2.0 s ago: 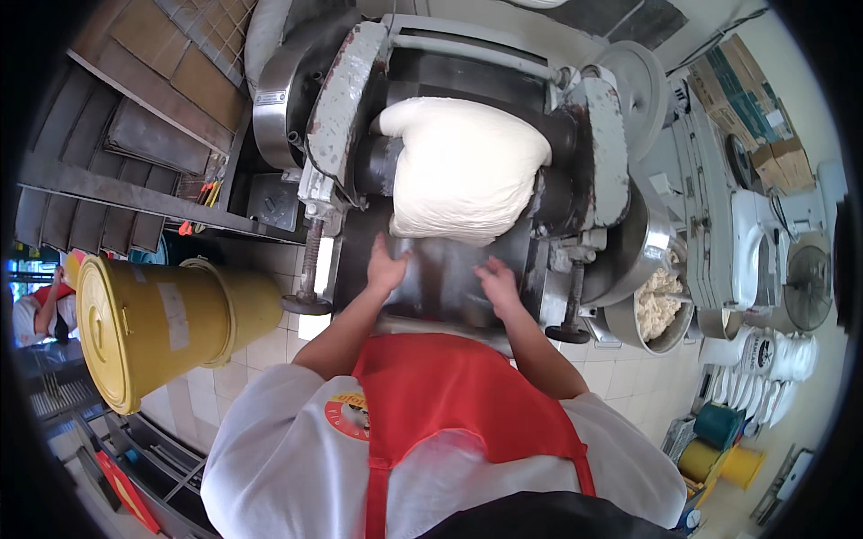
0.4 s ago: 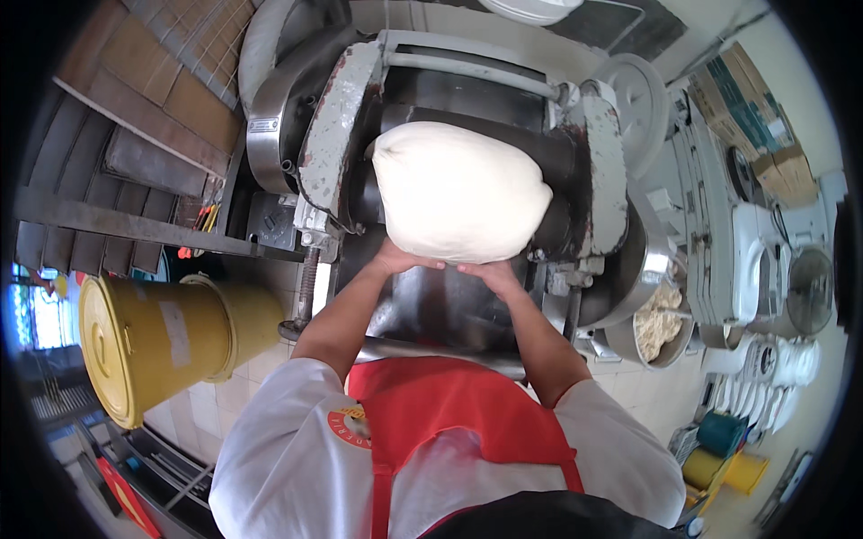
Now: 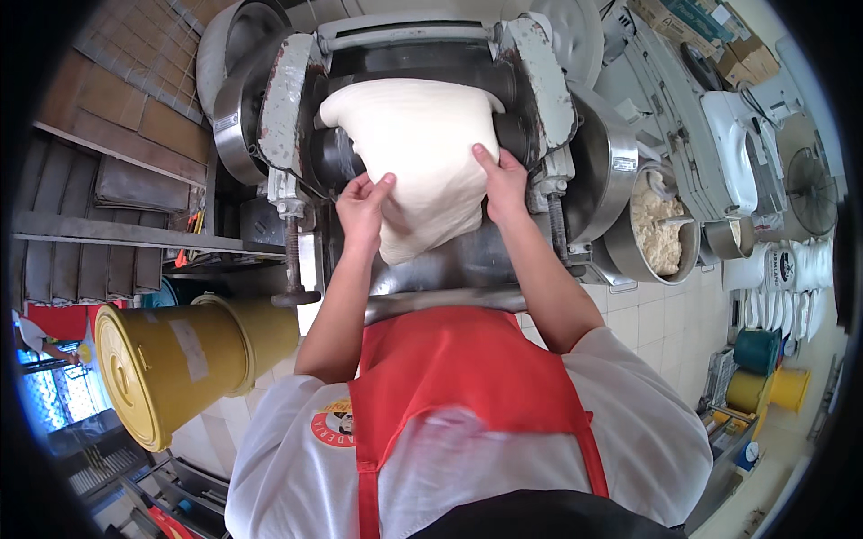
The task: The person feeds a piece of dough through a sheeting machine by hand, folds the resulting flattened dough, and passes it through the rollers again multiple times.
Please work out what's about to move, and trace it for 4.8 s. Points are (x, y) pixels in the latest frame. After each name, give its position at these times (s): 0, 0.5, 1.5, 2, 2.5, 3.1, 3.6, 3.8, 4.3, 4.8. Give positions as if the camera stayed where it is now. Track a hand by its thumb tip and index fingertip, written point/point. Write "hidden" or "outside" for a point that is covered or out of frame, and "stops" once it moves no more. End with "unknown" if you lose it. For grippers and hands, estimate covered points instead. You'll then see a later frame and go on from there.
large piece of white dough: (421, 159) (443, 153) (435, 150) (434, 147) (426, 155) (422, 155) (428, 149) (433, 148) (432, 150) (429, 155)
left hand: (390, 177)/(381, 173) (431, 223)/(414, 207) (409, 239)/(377, 229) (423, 209)/(412, 182) (372, 175)/(366, 165) (425, 219)/(410, 192) (405, 180)/(396, 171) (380, 186)/(367, 171) (430, 215)/(415, 190) (401, 175)/(392, 166)
right hand: (476, 154)/(478, 147) (444, 219)/(458, 204) (461, 228)/(475, 218) (443, 207)/(456, 182) (489, 158)/(492, 160) (435, 212)/(441, 187) (465, 160)/(468, 156) (503, 168)/(502, 159) (436, 211)/(444, 191) (468, 160)/(475, 156)

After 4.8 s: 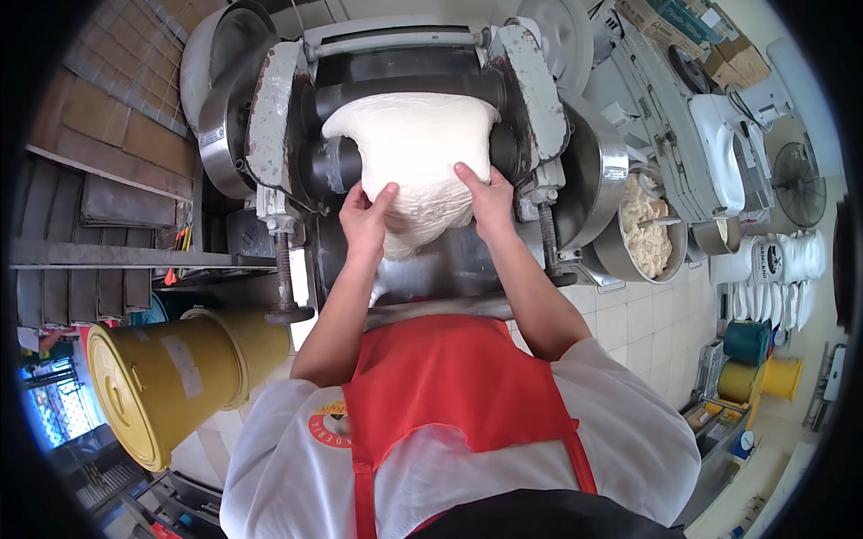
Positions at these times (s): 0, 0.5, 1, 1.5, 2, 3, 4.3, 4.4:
large piece of white dough: (418, 164) (427, 169) (447, 174) (424, 182) (416, 168) (407, 135) (427, 202) (427, 202)
left hand: (390, 187)/(381, 177) (364, 210)/(376, 204) (380, 192)/(377, 199) (382, 252)/(383, 257) (388, 161)/(380, 178) (412, 239)/(424, 202) (422, 455)/(423, 457) (424, 462)/(425, 462)
right hand: (458, 170)/(464, 165) (470, 196)/(460, 195) (473, 187)/(463, 190) (463, 224)/(458, 227) (471, 148)/(468, 154) (440, 226)/(433, 195) (432, 309)/(425, 280) (429, 305)/(423, 275)

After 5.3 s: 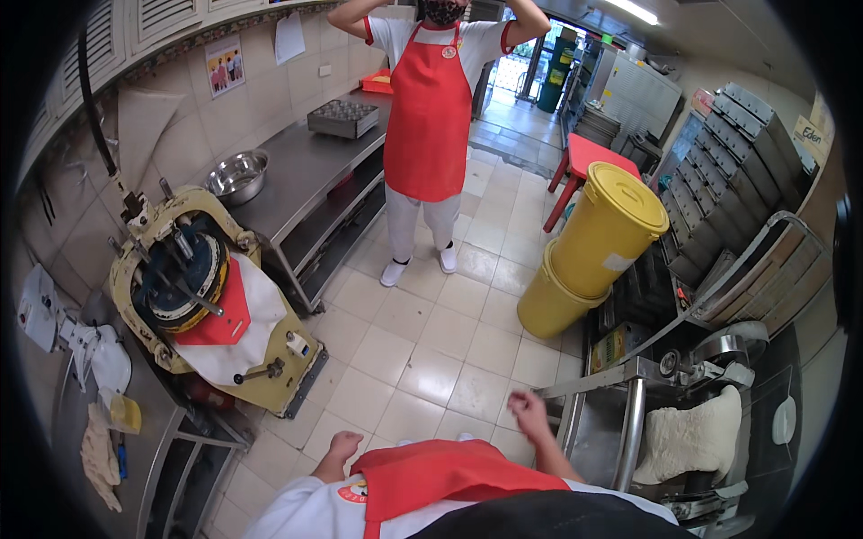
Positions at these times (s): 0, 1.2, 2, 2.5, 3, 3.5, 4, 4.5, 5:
left hand: (363, 434)/(359, 437) (353, 382)/(351, 383) (354, 428)/(349, 430) (363, 443)/(352, 449) (523, 374)/(515, 370) (652, 439)/(643, 429) (646, 429)/(653, 431) (697, 418)/(692, 415) (646, 431)/(645, 414)
right hand: (510, 403)/(511, 396) (452, 422)/(425, 359) unknown

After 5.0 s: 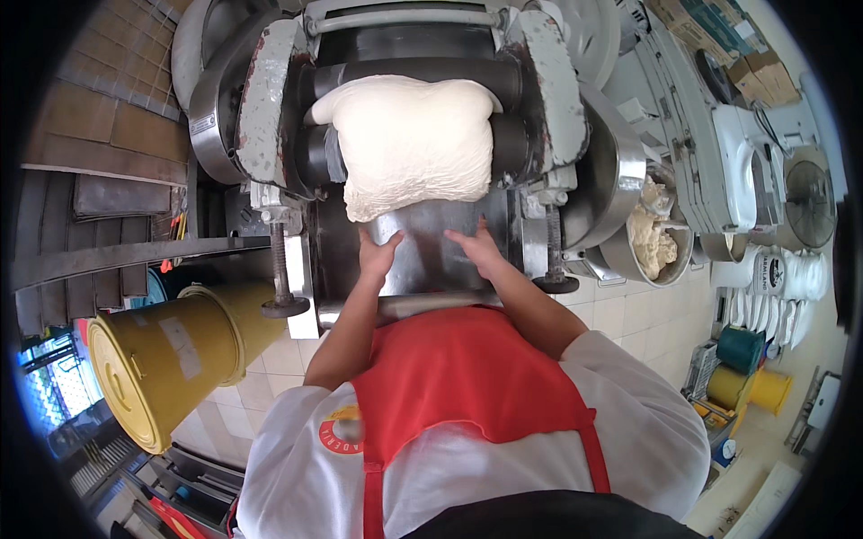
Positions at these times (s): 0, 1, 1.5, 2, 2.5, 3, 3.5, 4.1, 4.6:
large piece of white dough: (411, 143) (423, 140) (445, 136) (417, 135) (447, 129) (427, 124) (433, 131) (422, 129) (414, 143)
left hand: (397, 228)/(365, 218) (371, 211)/(347, 197) (421, 212)/(414, 171) (387, 171)/(369, 149) (424, 208)/(375, 183) (414, 189)/(390, 167) (396, 222)/(362, 210) (406, 209)/(400, 174) (376, 179)/(350, 159)
right hand: (450, 227)/(472, 210) (492, 190)/(499, 175) (451, 205)/(453, 175) (485, 152)/(484, 144) (446, 206)/(454, 186) (464, 175)/(465, 158) (486, 213)/(494, 200) (452, 196)/(452, 170) (506, 166)/(504, 161)

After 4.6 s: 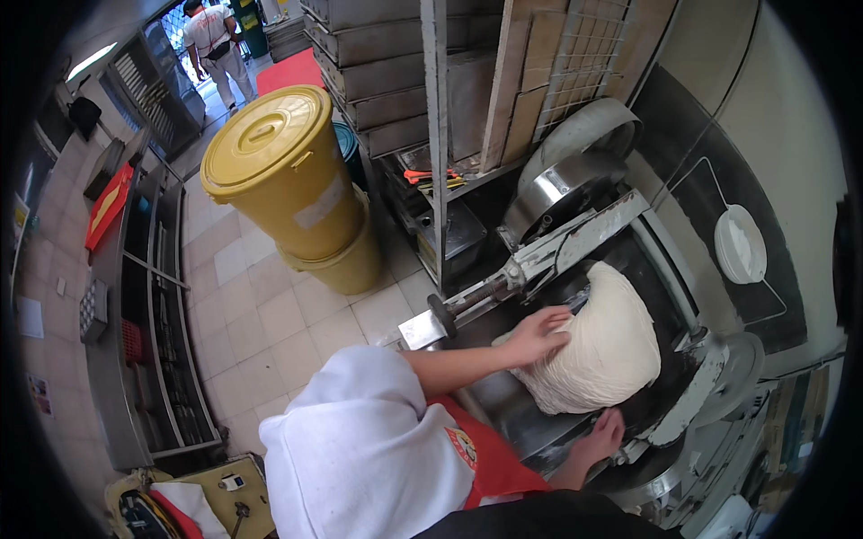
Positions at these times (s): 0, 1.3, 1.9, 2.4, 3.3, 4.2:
left hand: (567, 338)/(565, 310) (535, 347)/(520, 312) (547, 383)/(570, 353) (573, 341)/(567, 297) (560, 368)/(570, 345) (536, 381)/(559, 354)
right hand: (613, 414)/(613, 410) (584, 425)/(588, 423) (553, 400)/(568, 384) (612, 393)/(622, 390) (581, 395)/(593, 385) (545, 396)/(559, 381)

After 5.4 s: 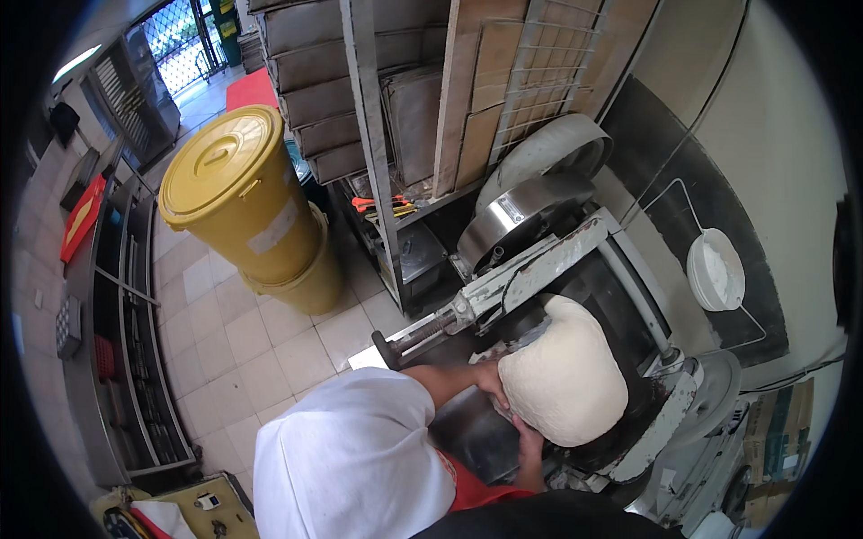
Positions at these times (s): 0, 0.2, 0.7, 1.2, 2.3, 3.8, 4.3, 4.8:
large piece of white dough: (566, 377) (566, 374) (562, 372) (563, 381) (558, 376) (567, 382) (564, 373) (545, 372)
left hand: (503, 409)/(517, 363) (508, 415)/(532, 393) (538, 383)/(537, 348) (504, 414)/(501, 360) (480, 413)/(469, 376) (504, 409)/(507, 362) (526, 394)/(530, 374) (478, 400)/(479, 365)
right hand: (512, 416)/(533, 403) (517, 424)/(534, 408) (582, 427)/(588, 417) (510, 422)/(532, 415) (500, 438)/(523, 442) (512, 423)/(536, 421) (555, 420)/(567, 412) (505, 432)/(520, 436)

